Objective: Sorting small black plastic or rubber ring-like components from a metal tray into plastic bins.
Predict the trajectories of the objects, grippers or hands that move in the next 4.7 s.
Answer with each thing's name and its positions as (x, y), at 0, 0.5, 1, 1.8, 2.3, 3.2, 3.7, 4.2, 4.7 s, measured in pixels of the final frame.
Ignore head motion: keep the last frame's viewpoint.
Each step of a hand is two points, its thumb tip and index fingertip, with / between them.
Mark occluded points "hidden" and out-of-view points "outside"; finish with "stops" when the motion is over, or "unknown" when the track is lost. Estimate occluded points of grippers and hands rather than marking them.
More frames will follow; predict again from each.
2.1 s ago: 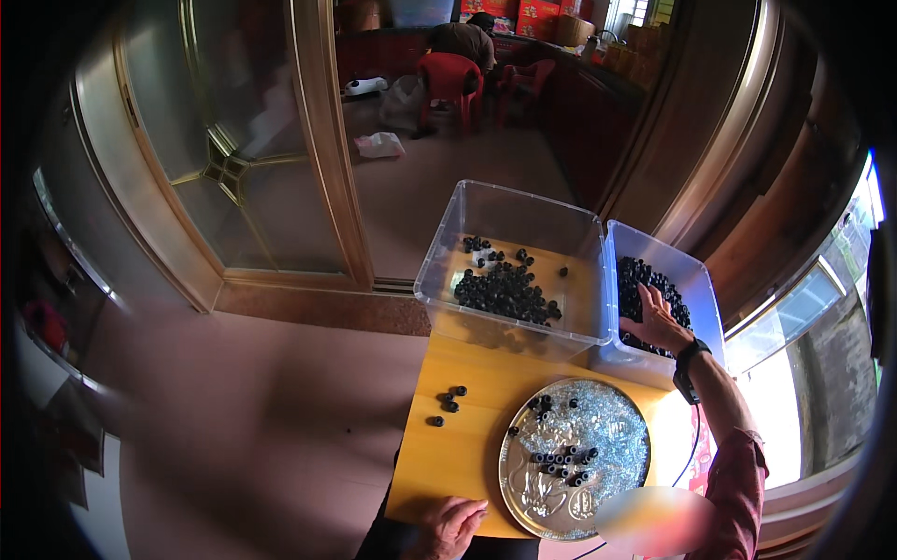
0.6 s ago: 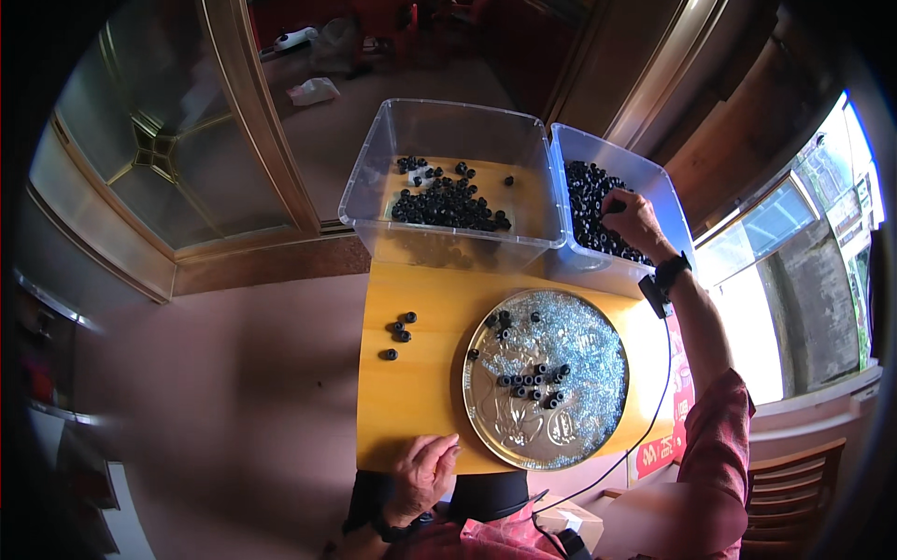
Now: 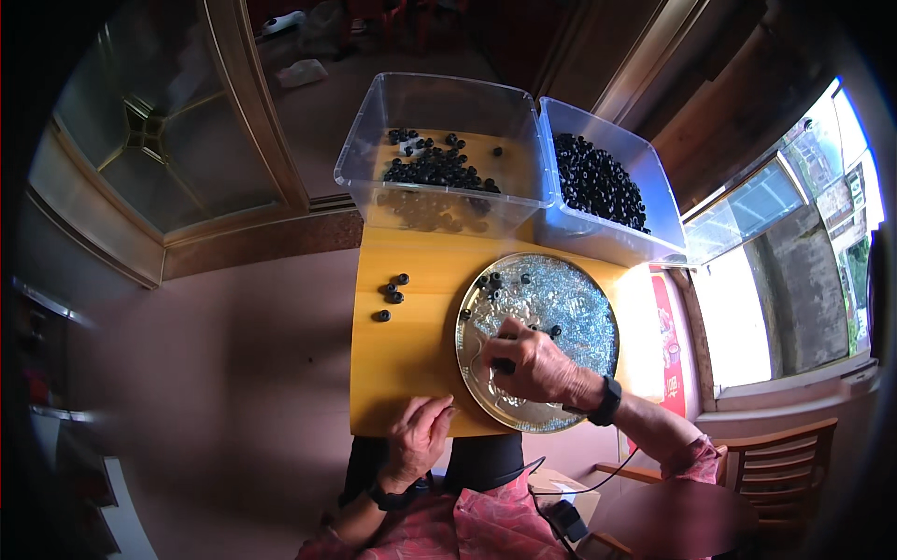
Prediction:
handful of black rings: (503, 365) (495, 342) (493, 354) (505, 358) stops
handful of black rings: hidden hidden hidden hidden hidden (576, 197) (583, 196) (594, 187) (615, 163)
right hand: (501, 373)/(492, 365) (485, 368)/(479, 349) (488, 365)/(483, 337) (600, 206)/(596, 205) (576, 205)/(583, 172) (566, 210)/(564, 181) (576, 211)/(571, 191) (586, 203)/(589, 195) (602, 181)/(605, 173)

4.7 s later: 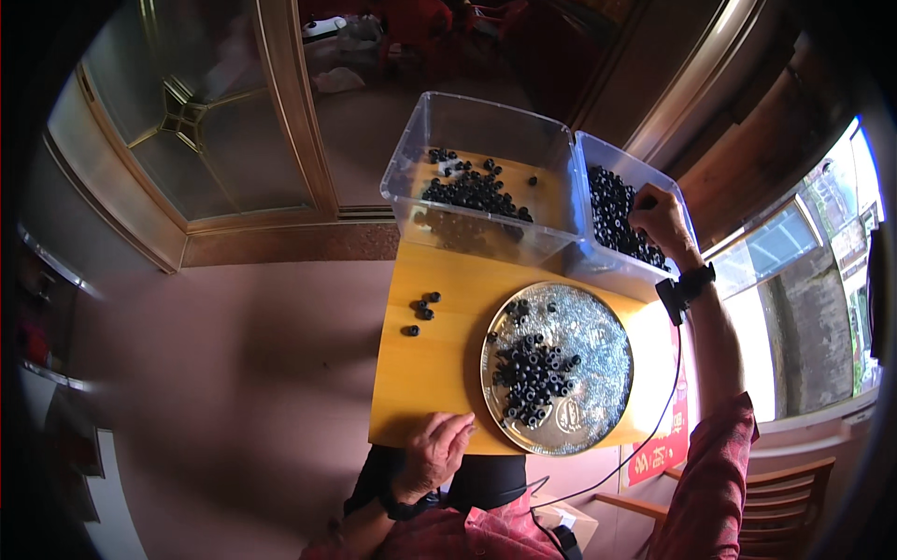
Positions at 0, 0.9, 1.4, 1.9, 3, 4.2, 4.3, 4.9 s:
handful of black rings: (646, 204) (527, 366) (523, 374) (524, 384) hidden hidden hidden hidden
black ring component: hidden hidden hidden hidden (476, 470) (449, 464) (451, 464) (468, 467)
small dark plastic piece: hidden hidden hidden hidden hidden (480, 457) (502, 450) (541, 438)
left hand: (471, 429)/(471, 416) (470, 427)/(469, 416) (470, 428)/(469, 415) (466, 427)/(468, 418) (464, 465)/(478, 459) (439, 461)/(449, 453) (440, 460)/(451, 453) (459, 460)/(469, 456)
right hand: (633, 221)/(636, 213) (512, 390)/(515, 379) (517, 392)/(516, 369) (582, 395)/(576, 384) (554, 426)/(561, 425) (483, 464)/(486, 454) (504, 456)/(509, 446) (578, 429)/(584, 418)

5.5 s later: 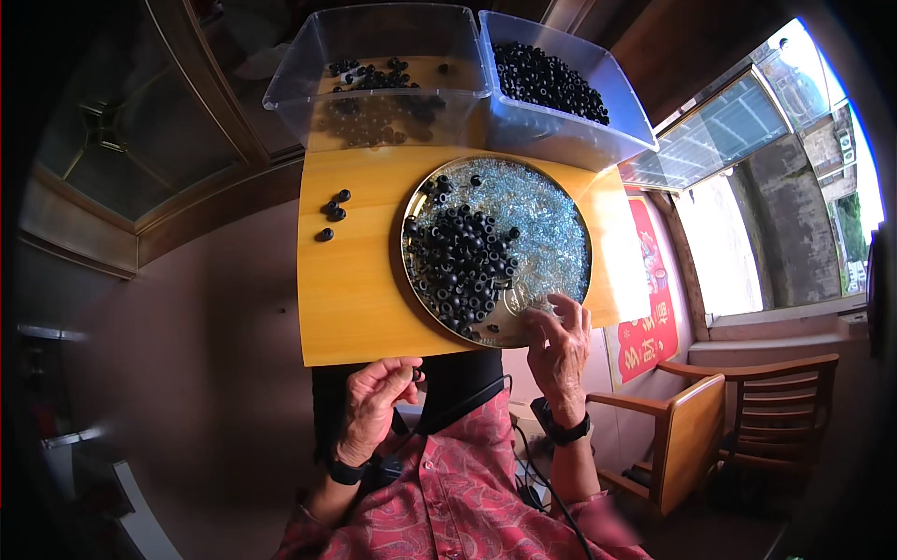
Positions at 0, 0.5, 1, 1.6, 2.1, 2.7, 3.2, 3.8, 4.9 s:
black ring component: (418, 374) (418, 374) (418, 376) (425, 373) (426, 372) (431, 375) (439, 389) (427, 381) (425, 371)
left hand: (406, 369)/(417, 363) (407, 368)/(418, 364) (405, 370)/(417, 364) (413, 366)/(426, 361) (414, 365)/(427, 360) (421, 371)/(434, 363) (432, 386)/(442, 382) (415, 373)/(432, 371) (410, 368)/(427, 362)
right hand: (540, 322)/(538, 313) (535, 327)/(536, 320) (521, 325)/(524, 319) (544, 325)/(547, 319) (532, 334)/(538, 328) (450, 381)/(448, 375) (443, 394)/(449, 386) (511, 335)/(513, 328) (443, 371)/(444, 359)

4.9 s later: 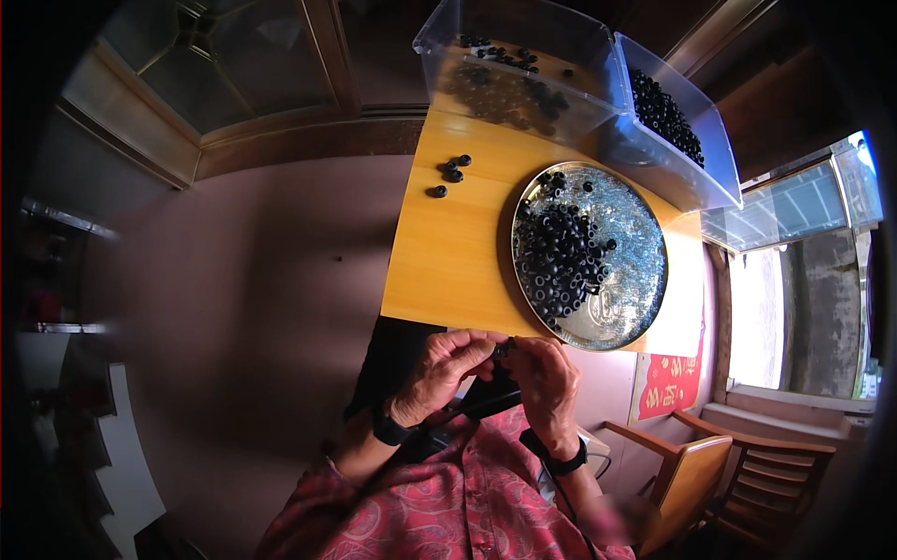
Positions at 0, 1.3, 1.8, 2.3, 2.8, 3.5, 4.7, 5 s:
left hand: (488, 343)/(503, 342) (479, 339)/(496, 337) (481, 351)/(493, 344) (479, 352)/(493, 348) (480, 350)/(495, 347) (485, 353)/(496, 349) (480, 352)/(494, 349) (479, 359)/(493, 350)
right hand: (516, 355)/(521, 343) (501, 355)/(506, 346) (498, 365)/(505, 349) (505, 368)/(507, 355) (505, 372)/(509, 361) stops

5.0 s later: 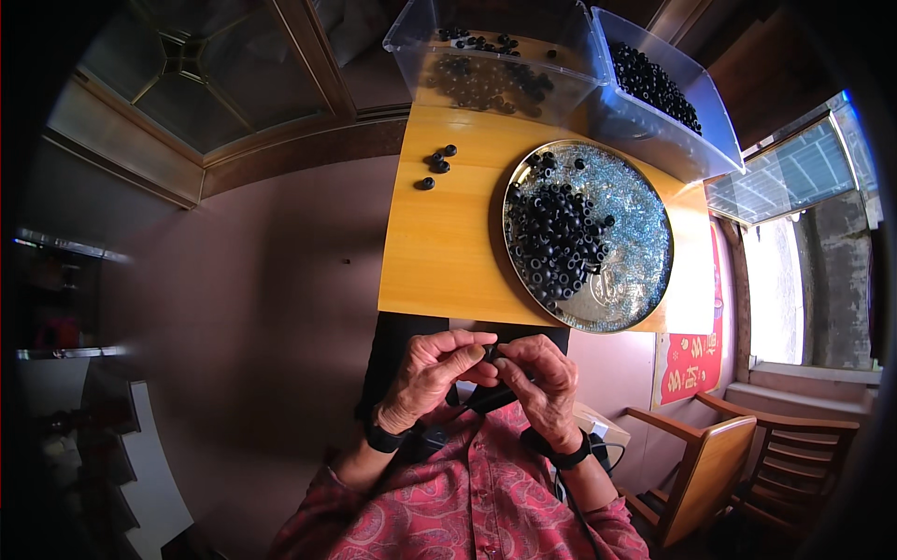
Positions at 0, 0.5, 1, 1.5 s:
black ring component: (491, 353) (487, 356) (475, 350) (459, 353)
left hand: (478, 348)/(493, 338) (479, 354)/(491, 343) (455, 342)/(475, 332) (439, 345)/(455, 333)
right hand: (500, 364)/(505, 355) (500, 367)/(502, 355) (491, 357)/(488, 347) (469, 363)/(469, 350)

